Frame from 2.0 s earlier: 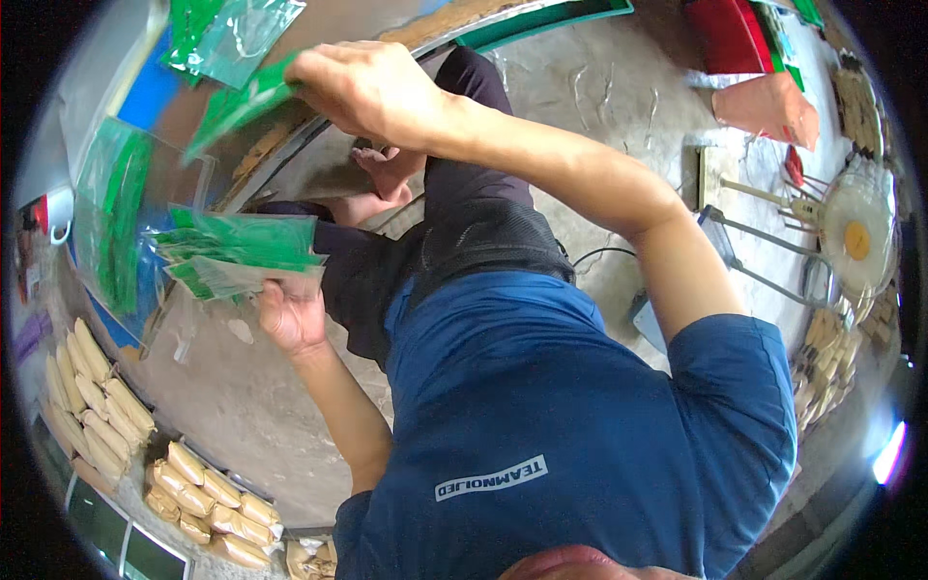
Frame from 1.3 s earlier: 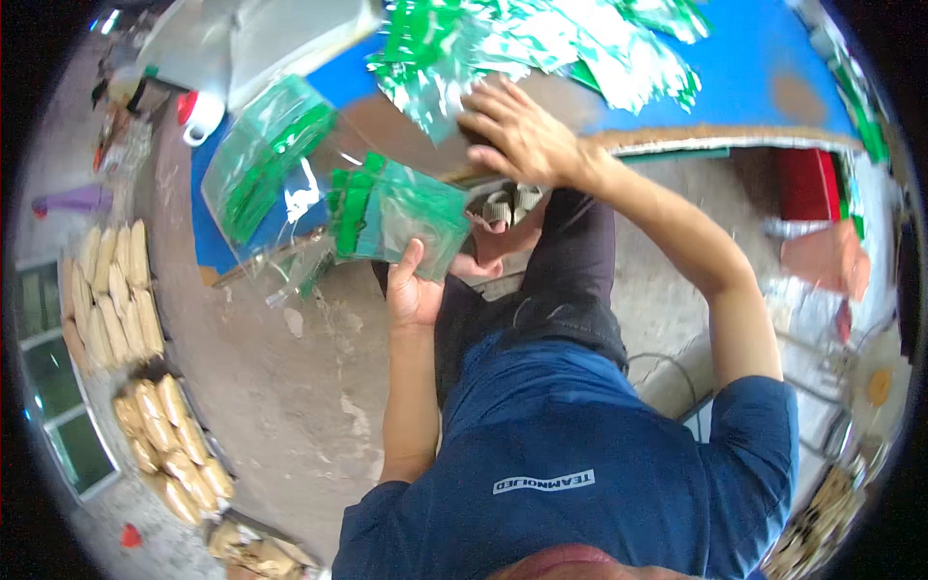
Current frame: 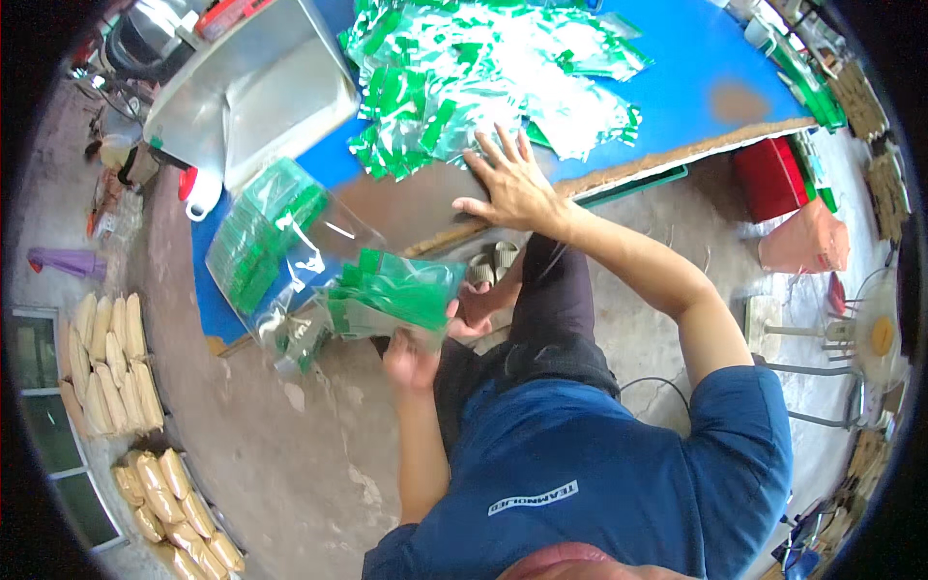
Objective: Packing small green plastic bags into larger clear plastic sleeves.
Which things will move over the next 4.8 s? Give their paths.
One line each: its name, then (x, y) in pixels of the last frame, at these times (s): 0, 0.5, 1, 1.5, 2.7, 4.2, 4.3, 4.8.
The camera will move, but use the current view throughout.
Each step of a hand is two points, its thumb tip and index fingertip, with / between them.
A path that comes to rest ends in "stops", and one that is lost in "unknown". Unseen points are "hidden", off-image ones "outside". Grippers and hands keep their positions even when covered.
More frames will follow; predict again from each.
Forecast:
stack of small green plastic bags: (392, 294) (419, 266) (427, 266) (441, 258) (433, 283) (387, 278) (390, 276) (400, 262)
small green plastic bag: (471, 138) (439, 210) hidden hidden hidden hidden hidden hidden
small green plastic bag: hidden (565, 125) (523, 159) (476, 178) hidden hidden hidden hidden
small green plastic bag: hidden hidden hidden hidden hidden (421, 154) (409, 212) hidden
left hand: (398, 330)/(404, 286) (427, 290)/(433, 261) (434, 297)/(431, 266) (454, 293)/(457, 260) (429, 317)/(457, 262) (404, 316)/(400, 282) (408, 312)/(400, 280) (413, 310)/(408, 279)
right hand: (459, 203)/(471, 146) (480, 237)/(456, 215) (506, 204)/(512, 172) (490, 241)/(478, 207) (506, 203)/(508, 194) (439, 207)/(437, 179) (439, 237)/(433, 217) (430, 201)/(434, 190)

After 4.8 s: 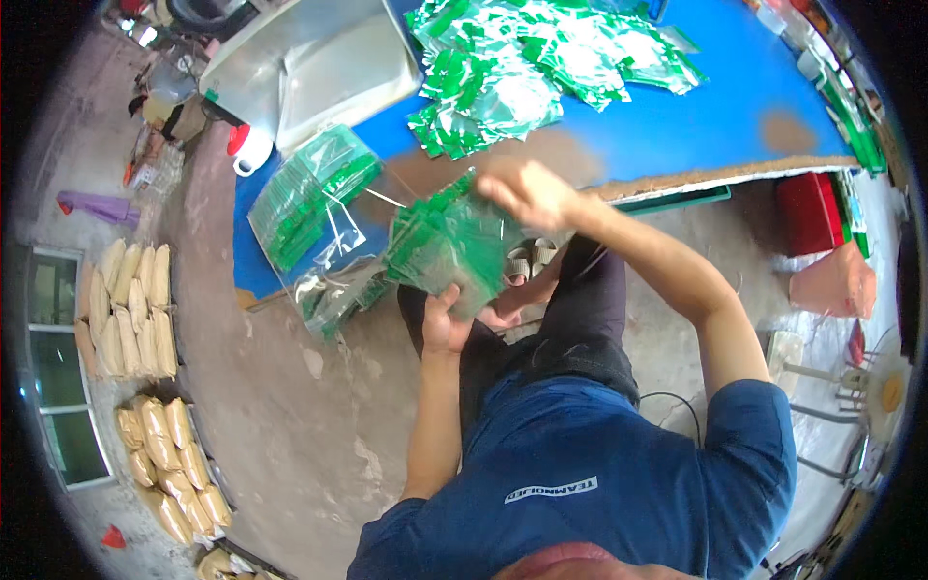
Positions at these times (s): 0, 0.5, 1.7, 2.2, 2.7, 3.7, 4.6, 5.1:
stack of small green plastic bags: (447, 244) (451, 239) (416, 295) (434, 254) (435, 259) (444, 124) (441, 158) (452, 159)
left hand: (453, 291)/(452, 262) (449, 279)/(457, 253) (409, 339)/(423, 305) (428, 298)/(441, 265) (436, 295)/(446, 266) (475, 181)/(448, 142) (470, 193)/(410, 130) (467, 183)/(395, 126)
right hand: (485, 187)/(489, 178) (504, 161)/(505, 146) (488, 235)/(457, 189) (471, 188)/(472, 173) (466, 196)/(457, 192) (493, 179)/(506, 89) (470, 204)/(470, 132) (480, 203)/(477, 126)

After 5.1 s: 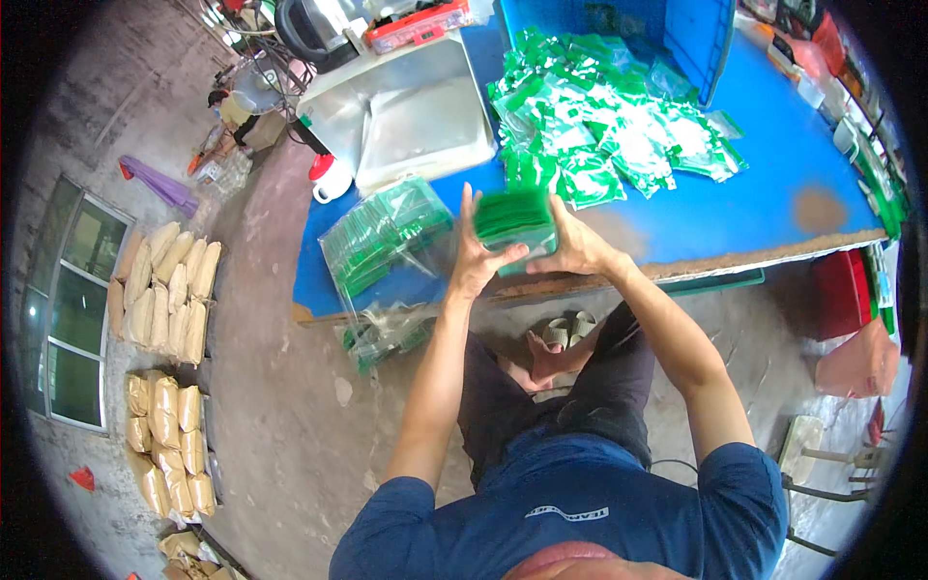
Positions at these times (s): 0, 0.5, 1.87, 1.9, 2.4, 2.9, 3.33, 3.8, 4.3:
stack of small green plastic bags: (515, 226) (522, 221) (525, 325) (525, 326) (545, 228) (492, 257) (449, 309) (445, 238) (418, 252)
large clear sleeve holding green bags: (389, 244) (389, 244) (389, 244) (389, 244) (396, 243) (388, 243) (401, 239) (424, 236) (416, 260)
left hand: (526, 250)/(468, 188) (536, 260)/(499, 197) (508, 324)/(488, 288) (502, 323)/(480, 286) (387, 292)/(388, 275) (399, 302)/(399, 267) (393, 255)/(389, 252) (444, 229)/(439, 225) (381, 222)/(385, 213)
right hand: (534, 269)/(539, 199) (537, 268)/(544, 196) (541, 353)/(550, 268) (541, 350)/(548, 263) (547, 254)/(586, 195) (495, 262)/(488, 241) (450, 294)/(439, 287) (428, 225)/(461, 218) (435, 215)/(478, 198)

